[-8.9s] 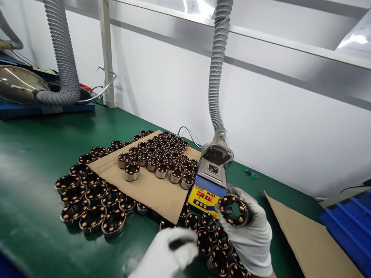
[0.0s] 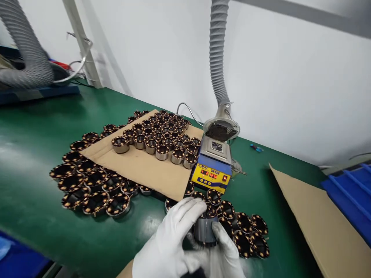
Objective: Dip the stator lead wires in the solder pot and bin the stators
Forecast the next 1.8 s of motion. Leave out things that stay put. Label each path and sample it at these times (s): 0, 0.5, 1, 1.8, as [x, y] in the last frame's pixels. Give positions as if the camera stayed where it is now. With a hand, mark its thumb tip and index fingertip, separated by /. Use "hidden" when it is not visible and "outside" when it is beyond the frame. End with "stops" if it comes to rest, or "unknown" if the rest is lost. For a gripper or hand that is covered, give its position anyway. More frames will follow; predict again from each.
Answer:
steel stator with copper windings: [206, 226] [204, 231] [206, 232] [200, 241]
left hand: [203, 254]/[202, 204] [201, 198]/[206, 204] [184, 187]/[186, 183] [202, 218]/[204, 212]
right hand: [211, 223]/[202, 209] [213, 228]/[201, 223] [219, 225]/[199, 219] [211, 239]/[200, 224]

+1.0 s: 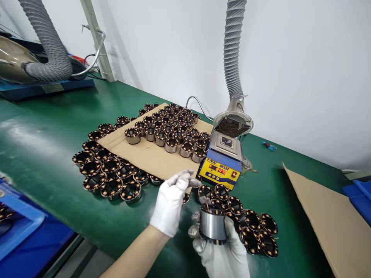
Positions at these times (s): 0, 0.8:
steel stator with copper windings: [213, 223] [207, 230]
left hand: [193, 178]/[195, 175] [210, 209]/[212, 204]
right hand: [227, 218]/[207, 210] [219, 229]/[208, 215]

